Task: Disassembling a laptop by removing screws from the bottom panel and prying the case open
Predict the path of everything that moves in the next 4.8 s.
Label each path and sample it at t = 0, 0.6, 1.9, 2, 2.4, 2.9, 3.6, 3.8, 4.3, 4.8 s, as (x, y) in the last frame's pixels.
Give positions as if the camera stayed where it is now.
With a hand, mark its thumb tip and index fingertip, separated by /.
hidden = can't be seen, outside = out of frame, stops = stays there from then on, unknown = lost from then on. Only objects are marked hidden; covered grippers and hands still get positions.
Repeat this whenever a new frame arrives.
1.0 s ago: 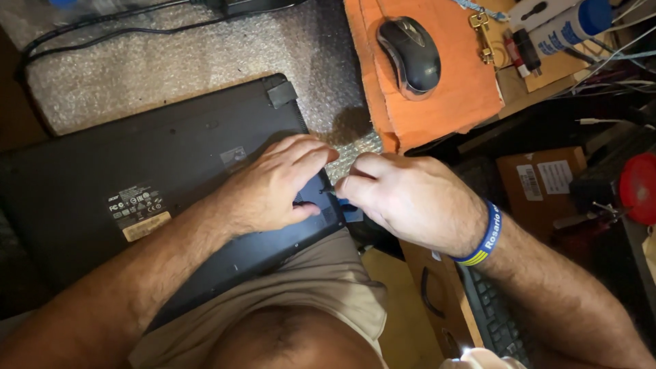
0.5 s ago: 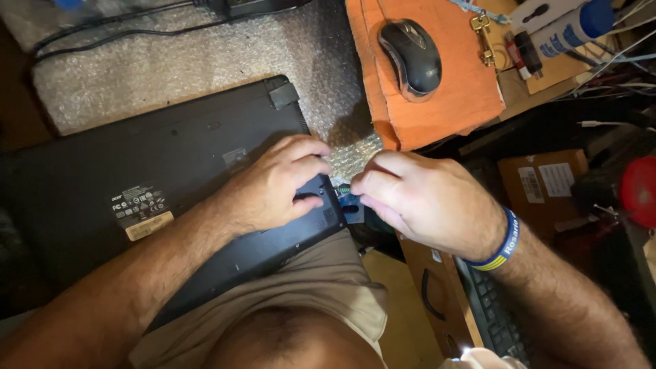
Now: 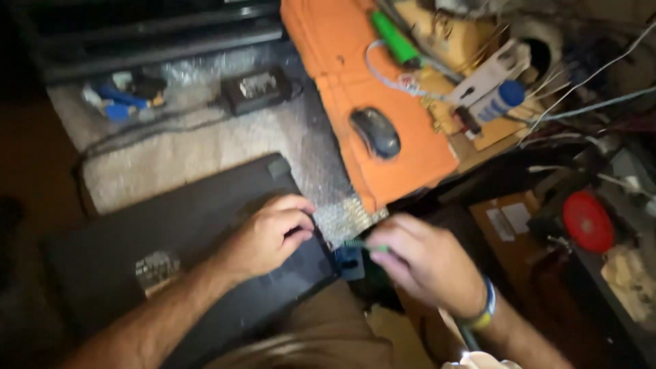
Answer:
green and black precision screwdriver: (367, 246) (352, 270) (295, 225) (274, 221) (263, 222) stops
left hand: (310, 233)/(310, 231) (338, 61)/(329, 61) (292, 233)/(285, 223) (267, 226)/(265, 218) (256, 230)/(257, 222) (260, 231)/(263, 217) stops
right hand: (374, 253)/(368, 245) (358, 277)/(358, 263) (351, 252)/(346, 251) (345, 255)/(339, 257) (331, 243)/(336, 259) (332, 242)/(330, 251) (332, 249)/(324, 228) (327, 246)/(320, 232) stops

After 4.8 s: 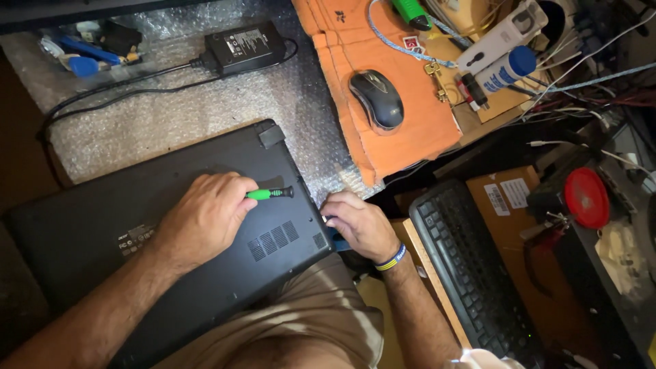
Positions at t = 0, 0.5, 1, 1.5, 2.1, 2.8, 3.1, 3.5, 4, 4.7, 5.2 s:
black Acer laptop: (170, 241) (170, 241) (170, 241) (170, 241) (170, 241) (170, 241) (170, 241) (170, 241) (201, 244) (183, 201) (178, 202)
green and black precision screwdriver: (260, 194) (261, 194) (261, 194) (268, 195) (265, 196) (258, 183) (244, 175) (331, 209) (344, 244) (330, 212) (327, 212)
small USB dongle: (325, 218) (330, 215) (312, 200) (171, 71) (173, 45) (173, 53) stops
left hand: (254, 204)/(257, 190) (253, 204)/(256, 190) (256, 204)/(254, 192) (263, 204)/(255, 193) (261, 204)/(253, 192) (247, 195)/(249, 183) (237, 188)/(245, 166) (140, 223)/(97, 180) (63, 278)/(69, 270) (59, 220)/(54, 221) (54, 220)/(60, 225)
right hand: (325, 221)/(319, 212) (334, 216)/(328, 207) (314, 211)/(315, 194) (187, 81)/(176, 60) (184, 48)/(177, 36) (172, 51)/(174, 48) (239, 200)/(236, 152) (332, 208)/(346, 205) (329, 244)/(337, 254) (317, 214)/(323, 206) (314, 223)/(327, 203)

